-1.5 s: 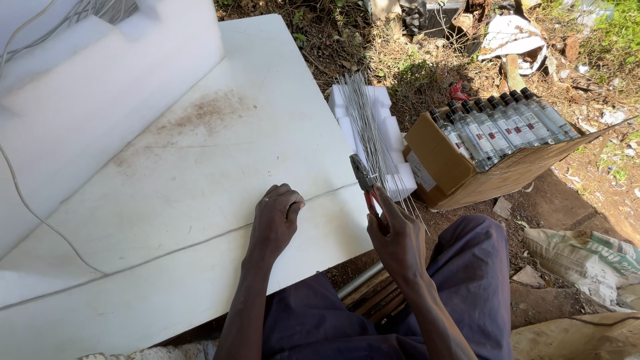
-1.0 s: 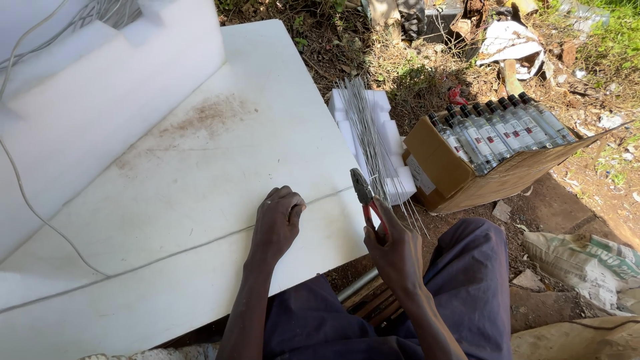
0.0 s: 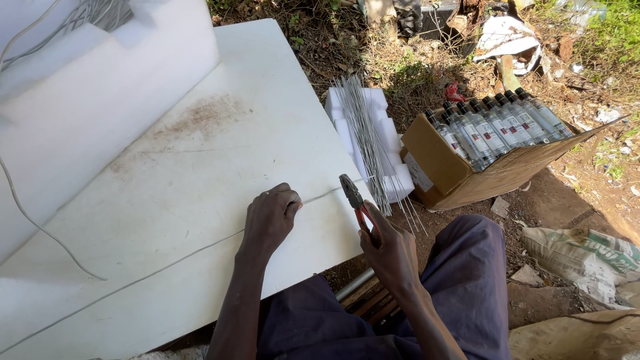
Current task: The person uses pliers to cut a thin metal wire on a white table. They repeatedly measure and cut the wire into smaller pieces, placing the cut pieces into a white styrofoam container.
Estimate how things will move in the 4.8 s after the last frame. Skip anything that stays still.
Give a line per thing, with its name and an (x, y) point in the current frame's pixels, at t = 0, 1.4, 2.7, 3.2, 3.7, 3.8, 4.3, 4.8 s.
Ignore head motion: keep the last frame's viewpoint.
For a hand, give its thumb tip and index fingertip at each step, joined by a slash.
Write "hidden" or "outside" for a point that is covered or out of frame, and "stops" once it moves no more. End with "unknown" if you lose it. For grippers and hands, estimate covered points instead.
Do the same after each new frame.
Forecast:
red-handled pliers: (358, 207) (361, 213) (334, 211) (346, 215) (365, 207) (370, 206) (375, 202) (368, 197)
long straightened metal wire: (190, 255) (197, 260) (199, 261) (197, 266) (197, 260) (196, 259) (200, 255) (200, 255)
left hand: (297, 204)/(299, 208) (300, 205)/(301, 196) (294, 210)/(292, 217) (256, 234)/(256, 231) (283, 225)/(279, 217) (291, 213)/(292, 212) stops
right hand: (364, 234)/(365, 202) (358, 237)/(367, 209) (343, 237)/(338, 206) (350, 239)/(351, 209) (364, 232)/(374, 207) (368, 229)/(379, 205) (372, 226)/(383, 200) (372, 222)/(374, 191)

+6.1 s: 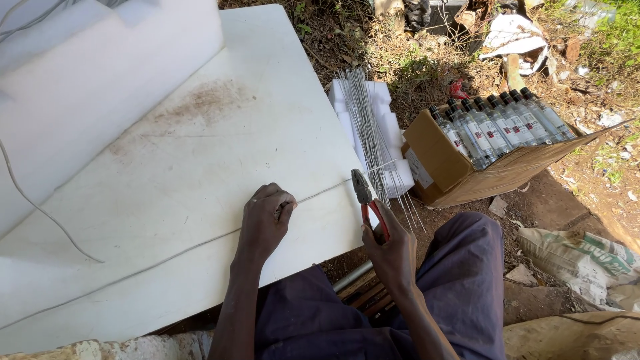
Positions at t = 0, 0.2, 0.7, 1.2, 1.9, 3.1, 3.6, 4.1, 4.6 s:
red-handled pliers: (367, 204) (363, 206) (356, 210) (383, 201) (380, 199) (372, 195) (369, 197) (374, 202) (385, 195)
left hand: (294, 205)/(295, 207) (296, 203)/(295, 204) (316, 192)/(315, 193) (315, 192)/(311, 190) (306, 200)/(308, 201) stops
right hand: (368, 228)/(375, 199) (364, 231)/(371, 203) (359, 235)/(363, 205) (380, 225)/(392, 198) (382, 222)/(389, 193) (378, 220)/(376, 188) (373, 229)/(376, 195) (377, 227)/(381, 194) (384, 220)/(392, 188)

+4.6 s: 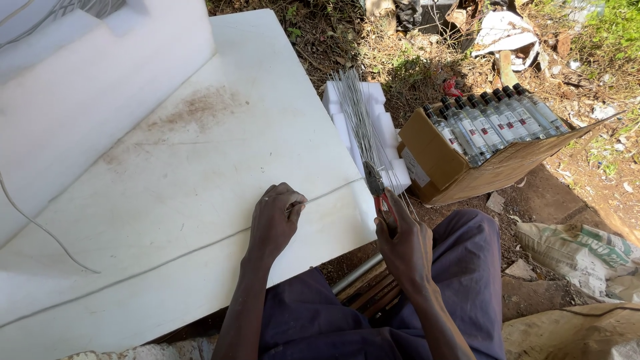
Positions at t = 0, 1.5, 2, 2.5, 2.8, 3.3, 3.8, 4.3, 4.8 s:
red-handled pliers: (380, 196) (388, 199) (372, 195) (391, 200) (390, 201) (384, 191) (383, 190) (385, 196) (376, 183)
left hand: (302, 205)/(306, 204) (300, 203)/(300, 207) (298, 204)/(298, 208) (298, 206)/(299, 207) (299, 203)/(301, 197) (295, 209)/(299, 210) (294, 208)/(298, 209) (292, 204)/(296, 206) (283, 205)/(288, 207)
right hand: (380, 221)/(387, 188) (386, 220)/(395, 189) (376, 220)/(377, 186) (391, 223)/(399, 191) (387, 224)/(396, 192) (386, 217)/(392, 184) (384, 215)/(391, 184) (386, 220)/(394, 189) (380, 208)/(384, 177)

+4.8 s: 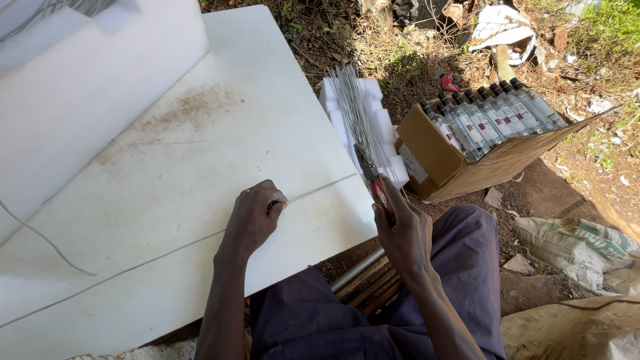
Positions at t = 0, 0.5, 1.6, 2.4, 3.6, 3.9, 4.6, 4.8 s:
red-handled pliers: (374, 181) (386, 192) (362, 194) (329, 208) (345, 214) (365, 210) (337, 187) (342, 197)
left hand: (281, 204)/(285, 206) (284, 204)/(288, 203) (284, 201)/(287, 201) (311, 193)/(314, 192) (297, 194)/(300, 194) (300, 195)/(302, 196) stops
right hand: (378, 206)/(382, 174) (388, 215)/(393, 183) (364, 222)/(368, 189) (340, 189)/(338, 169) (345, 242)/(355, 218) (372, 227)/(367, 202) (347, 209)/(338, 173) (349, 215)/(343, 182)

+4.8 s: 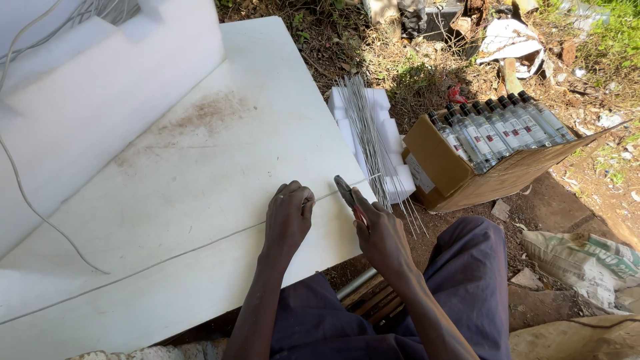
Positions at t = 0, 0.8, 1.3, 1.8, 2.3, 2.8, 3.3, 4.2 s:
red-handled pliers: (353, 204) (353, 205) (330, 201) (378, 215) (378, 215) (319, 192) (298, 186) (298, 186)
long straightened metal wire: (194, 249) (193, 251) (196, 259) (263, 232) (500, 150) (392, 144) hidden hidden
left hand: (310, 203)/(311, 207) (310, 203)/(312, 205) (303, 187)/(306, 184) (344, 209)/(335, 227) (387, 205)/(390, 173) (309, 201)/(325, 182) (297, 193)/(312, 172) (295, 192)/(311, 171)
right hand: (358, 222)/(353, 189) (359, 224)/(354, 189) (331, 221)/(331, 199) (423, 188)/(413, 183) (531, 198)/(522, 193) (418, 202)/(409, 196) (398, 206)/(392, 199) (391, 184)/(386, 177)

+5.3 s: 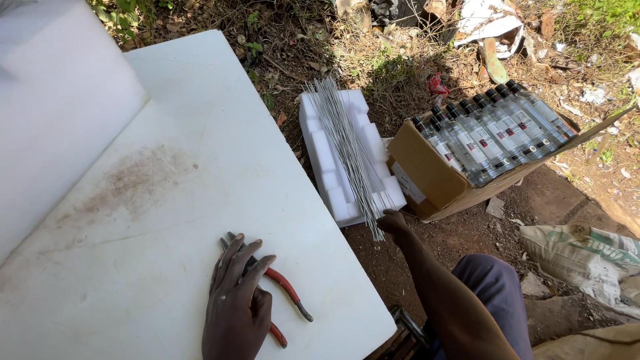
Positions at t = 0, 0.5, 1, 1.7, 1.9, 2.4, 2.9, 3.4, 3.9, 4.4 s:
red-handled pliers: (258, 278) (258, 278) (254, 256) (290, 296) (242, 298) (212, 308) outside stops
left hand: (252, 290)/(272, 259) (244, 290)/(259, 248) (203, 280)/(190, 238) outside outside outside outside outside outside outside
right hand: (383, 215)/(388, 216) (396, 205)/(389, 199) (249, 296)/(258, 241) (295, 288)/(280, 313) (233, 318)/(224, 291) (212, 328)/(202, 291) outside outside outside outside

